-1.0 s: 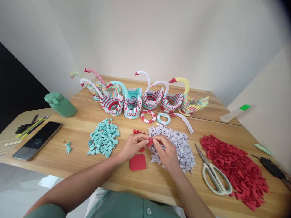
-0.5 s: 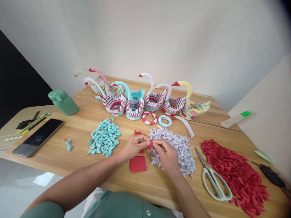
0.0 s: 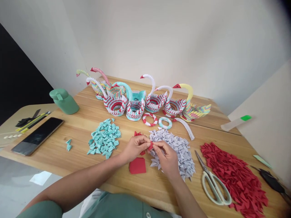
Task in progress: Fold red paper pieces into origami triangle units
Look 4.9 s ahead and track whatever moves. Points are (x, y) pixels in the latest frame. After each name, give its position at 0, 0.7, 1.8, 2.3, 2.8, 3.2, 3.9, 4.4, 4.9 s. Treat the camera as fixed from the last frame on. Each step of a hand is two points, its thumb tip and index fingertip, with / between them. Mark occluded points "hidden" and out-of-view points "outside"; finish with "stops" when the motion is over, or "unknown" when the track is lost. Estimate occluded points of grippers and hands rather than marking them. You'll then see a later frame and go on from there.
left hand: (153, 144)/(150, 147) (154, 147)/(154, 140) (154, 146)/(154, 145) (152, 147)/(154, 145) (152, 147)/(153, 145) (151, 143)/(150, 148) (152, 143)/(150, 146) stops
right hand: (155, 145)/(152, 145) (157, 144)/(154, 146) (157, 145)/(154, 140) (156, 145)/(154, 147) (155, 146)/(153, 147) (155, 146)/(152, 147) (155, 147)/(153, 150) (156, 146)/(155, 151) (156, 146)/(151, 148)

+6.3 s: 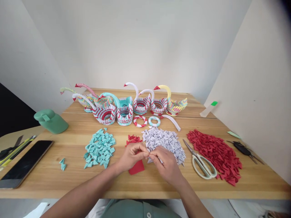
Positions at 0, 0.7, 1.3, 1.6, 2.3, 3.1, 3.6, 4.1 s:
small folded red paper triangle: (150, 154) (149, 153) (143, 145) (142, 144) (150, 154) (150, 153) (146, 149) (143, 145)
white-handled scissors: (199, 160) (199, 160) (197, 159) (195, 158) (168, 157) (157, 154) (145, 149) (163, 167)
left hand: (150, 154)/(147, 156) (148, 154)/(149, 154) (142, 142)/(142, 143) (141, 140)/(140, 142) (149, 153)/(149, 153) (149, 153)/(149, 151) (145, 147)/(146, 146) (142, 141)/(144, 142)
right hand: (151, 154)/(148, 160) (150, 152)/(150, 162) (201, 164)/(199, 162) (199, 164)/(198, 160) (163, 158)/(164, 150) (151, 155)/(155, 142) (149, 152)/(140, 142) (161, 168)/(159, 157)

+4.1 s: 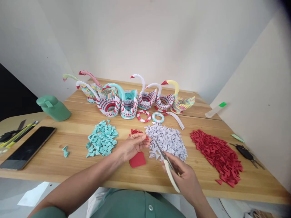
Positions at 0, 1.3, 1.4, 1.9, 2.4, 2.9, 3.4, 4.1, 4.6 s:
white-handled scissors: (167, 164) (165, 166) (164, 166) (163, 164) (160, 163) stops
right hand: (165, 165)/(163, 153) (162, 166)/(159, 156) (162, 167)/(159, 156) (161, 165)/(158, 156) (161, 164)/(157, 154) (160, 165)/(157, 154) (162, 163)/(158, 153) (159, 165)/(157, 155) (159, 165)/(157, 155)

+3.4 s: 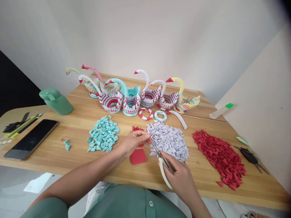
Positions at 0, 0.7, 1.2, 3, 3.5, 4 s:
small folded red paper triangle: (149, 138) (147, 135) (147, 134) (138, 132) hidden hidden
white-handled scissors: (162, 161) (162, 162) (162, 161) (201, 157) stops
left hand: (151, 135)/(151, 138) (147, 132)/(148, 133) (147, 131)/(148, 133) (137, 135)/(139, 135) (138, 163)/(144, 153) (137, 154)/(144, 146)

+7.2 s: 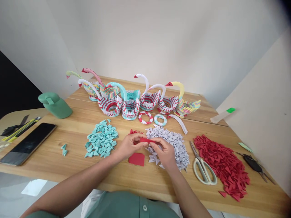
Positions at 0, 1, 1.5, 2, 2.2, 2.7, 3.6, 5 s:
left hand: (148, 143)/(148, 140) (147, 143)/(148, 144) (147, 144)/(146, 147) (147, 144)/(145, 149) (147, 144)/(144, 148) (147, 143)/(143, 148) (149, 143)/(146, 146) (146, 139)/(142, 143)
right hand: (151, 143)/(150, 141) (151, 142)/(150, 143) (151, 143)/(149, 145) (149, 144)/(148, 146) (150, 144)/(149, 147) (151, 143)/(151, 148) (149, 144)/(150, 149) (151, 144)/(149, 140)

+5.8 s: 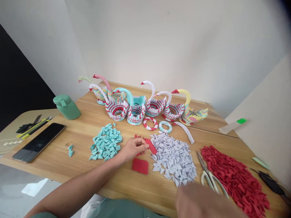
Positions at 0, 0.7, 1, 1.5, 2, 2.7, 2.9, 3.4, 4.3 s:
left hand: (151, 145)/(145, 149) (153, 147)/(147, 151) (152, 146)/(147, 150) (150, 143)/(147, 148) (149, 140)/(145, 145) (148, 139)/(145, 143) (150, 144)/(147, 150) (150, 147)/(144, 152) (150, 146)/(145, 151)
right hand: (177, 197)/(177, 210) (152, 145)/(152, 150) (152, 145)/(152, 151) (151, 145)/(150, 152) (150, 147)/(152, 154) (150, 146)/(152, 154) (151, 145)/(152, 153) (150, 146)/(150, 148) (153, 144)/(150, 148)

